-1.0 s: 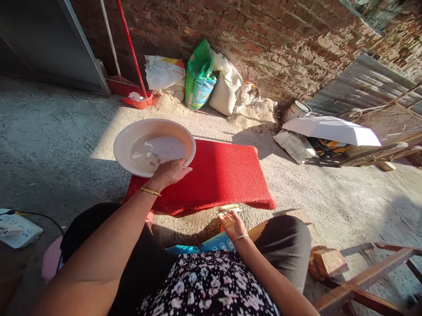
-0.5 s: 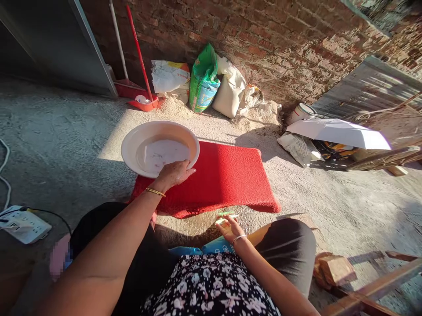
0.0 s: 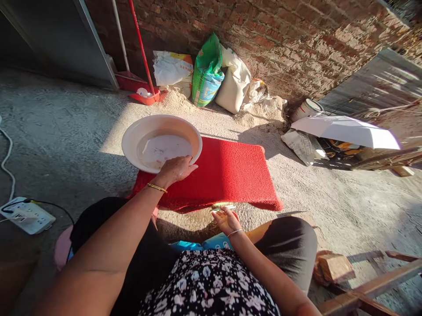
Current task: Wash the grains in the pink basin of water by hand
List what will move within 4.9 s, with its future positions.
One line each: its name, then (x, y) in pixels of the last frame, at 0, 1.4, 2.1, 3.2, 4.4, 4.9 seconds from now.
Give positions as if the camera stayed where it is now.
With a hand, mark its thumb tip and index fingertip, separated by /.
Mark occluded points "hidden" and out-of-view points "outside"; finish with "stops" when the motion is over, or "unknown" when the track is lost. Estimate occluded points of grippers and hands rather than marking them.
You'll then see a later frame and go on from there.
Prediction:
light green scrub brush: (223, 206) (208, 211) hidden (199, 183) (250, 169) (228, 157)
left hand: (196, 167)/(190, 164) (196, 168)/(191, 164) (196, 168)/(192, 165) (169, 162)/(170, 164) (175, 158)/(175, 159) unknown
right hand: (220, 207)/(222, 208) (207, 209)/(208, 211) unknown

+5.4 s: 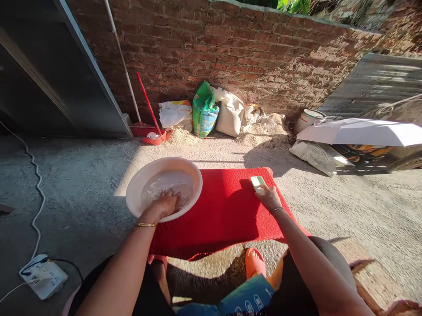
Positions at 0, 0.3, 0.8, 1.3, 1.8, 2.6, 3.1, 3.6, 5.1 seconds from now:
light green scrub brush: (258, 184) (240, 177) (231, 169) (275, 172) (209, 179) (236, 174) (230, 169) (268, 175) (210, 201)
right hand: (256, 193)/(258, 187) (238, 185)/(240, 179) (232, 178)/(231, 172) (265, 175)/(268, 174) (207, 189)/(209, 182) (233, 180)/(236, 176) (228, 177)/(230, 171) (262, 181)/(265, 180) (207, 213)/(209, 203)

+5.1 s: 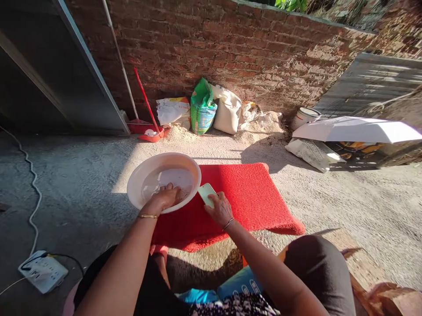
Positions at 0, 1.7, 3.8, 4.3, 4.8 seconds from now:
light green scrub brush: (208, 195) (282, 203) hidden (295, 226) (214, 217)
right hand: (206, 206)/(208, 197) (278, 210)/(283, 206) unknown

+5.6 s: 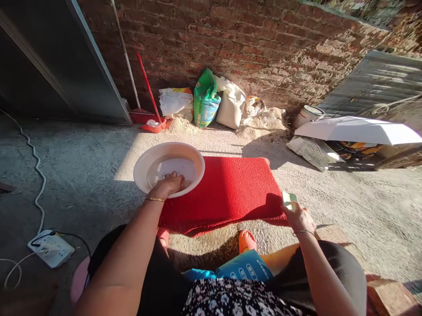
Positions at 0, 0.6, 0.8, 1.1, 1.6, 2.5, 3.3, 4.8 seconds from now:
light green scrub brush: (290, 201) (186, 207) (201, 197) (233, 187) (272, 186) hidden (249, 167) (241, 157)
right hand: (280, 203)/(288, 202) (196, 218)/(189, 207) (207, 206)/(203, 196) (234, 197)/(236, 189) (265, 193)/(271, 193) unknown

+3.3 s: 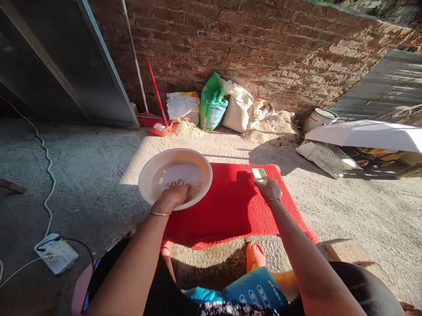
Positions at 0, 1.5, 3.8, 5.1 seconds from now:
light green scrub brush: (260, 176) (251, 165) (238, 206) (234, 232)
right hand: (252, 181)/(258, 178) (249, 172)/(253, 170) (239, 218)/(241, 210) (234, 249)/(236, 236)

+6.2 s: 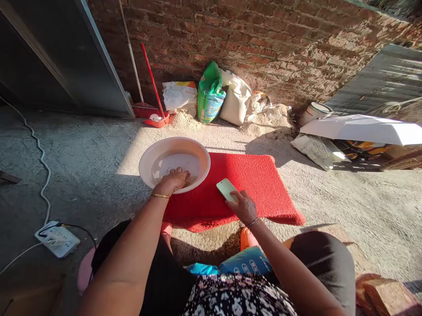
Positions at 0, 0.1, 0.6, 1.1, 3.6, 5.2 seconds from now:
light green scrub brush: (228, 190) (257, 191) (244, 185) (211, 178) hidden (247, 162)
right hand: (227, 201)/(230, 194) (254, 199)/(258, 195) (242, 192)/(245, 191) (212, 179)/(216, 177) unknown

